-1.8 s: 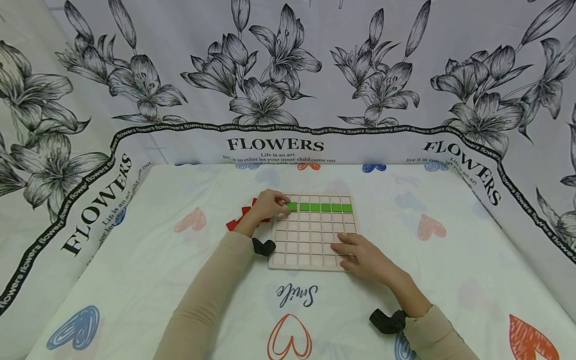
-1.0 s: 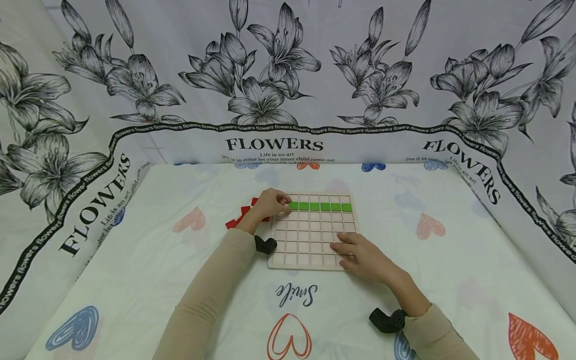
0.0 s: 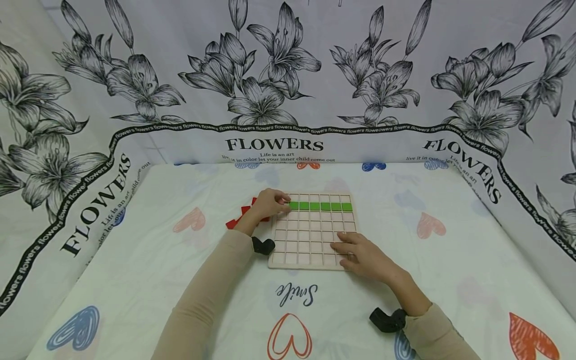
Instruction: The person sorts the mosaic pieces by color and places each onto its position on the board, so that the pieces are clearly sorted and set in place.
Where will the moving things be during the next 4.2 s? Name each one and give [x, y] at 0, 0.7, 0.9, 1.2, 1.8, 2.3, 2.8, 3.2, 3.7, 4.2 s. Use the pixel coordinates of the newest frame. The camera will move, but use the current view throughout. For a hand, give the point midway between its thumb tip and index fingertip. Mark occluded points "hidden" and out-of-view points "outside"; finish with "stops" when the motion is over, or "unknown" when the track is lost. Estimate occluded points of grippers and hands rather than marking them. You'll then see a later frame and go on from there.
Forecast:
left hand: [284, 206] [274, 202] [271, 203] [267, 206] [261, 213] [257, 217] [256, 218] [255, 218] [257, 218] [266, 214]

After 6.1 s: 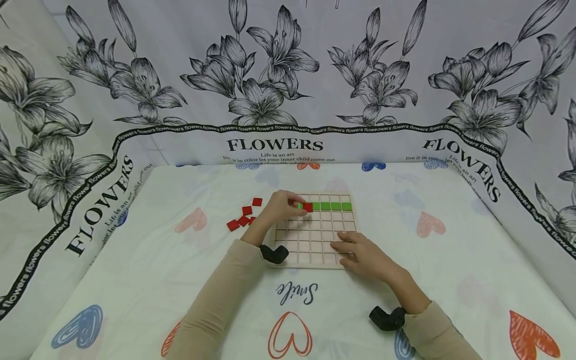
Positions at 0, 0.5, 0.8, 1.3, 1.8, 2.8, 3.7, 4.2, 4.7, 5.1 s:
red square tile: [308, 207] [316, 209] [322, 209] [327, 207] [335, 207] [347, 210] stops
left hand: [301, 210] [310, 211] [315, 210] [321, 209] [329, 209] [341, 212] [341, 215] [342, 215] [342, 214] [334, 212]

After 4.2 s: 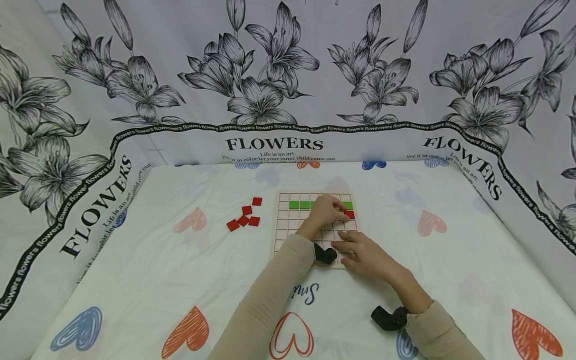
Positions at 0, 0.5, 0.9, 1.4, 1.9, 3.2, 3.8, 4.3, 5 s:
left hand: [342, 215] [343, 213] [335, 211] [325, 215] [309, 219] [260, 221] [239, 223] [227, 224] [224, 227]

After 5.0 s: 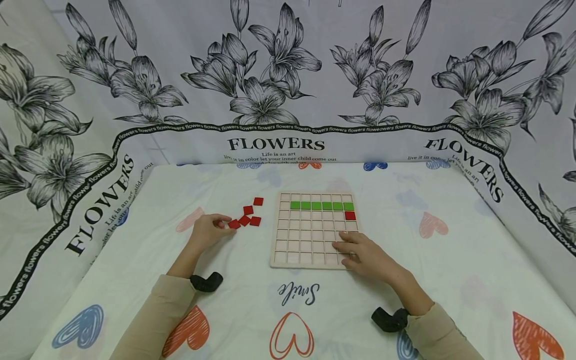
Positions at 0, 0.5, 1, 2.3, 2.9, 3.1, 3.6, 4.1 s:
red square tile: [234, 224] [234, 225] [235, 225] [248, 217] [260, 215] [262, 215] [271, 215] [280, 213]
left hand: [226, 227] [225, 229] [225, 228] [240, 220] [251, 218] [254, 218] [262, 218] [271, 216]

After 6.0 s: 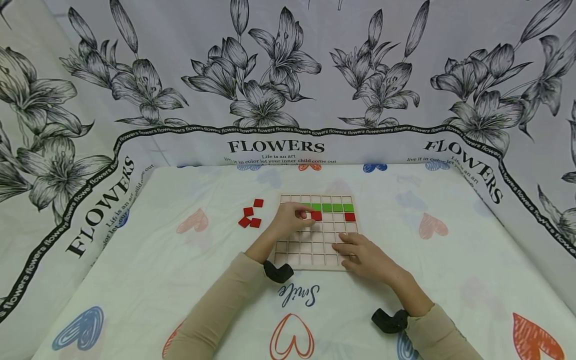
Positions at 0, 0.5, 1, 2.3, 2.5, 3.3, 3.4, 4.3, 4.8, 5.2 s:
red square tile: [316, 215] [323, 215] [328, 215] [338, 216] stops
left hand: [309, 218] [316, 216] [322, 216] [332, 217] [332, 217] [333, 217] [333, 217] [333, 217] [330, 216] [323, 214]

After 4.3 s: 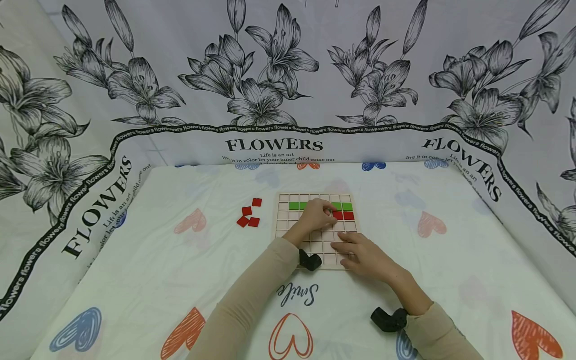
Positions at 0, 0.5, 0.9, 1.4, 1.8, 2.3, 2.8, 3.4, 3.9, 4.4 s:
left hand: [332, 216] [329, 215] [322, 213] [314, 212] [305, 213] [292, 215] [274, 216] [258, 215] [245, 214] [238, 218]

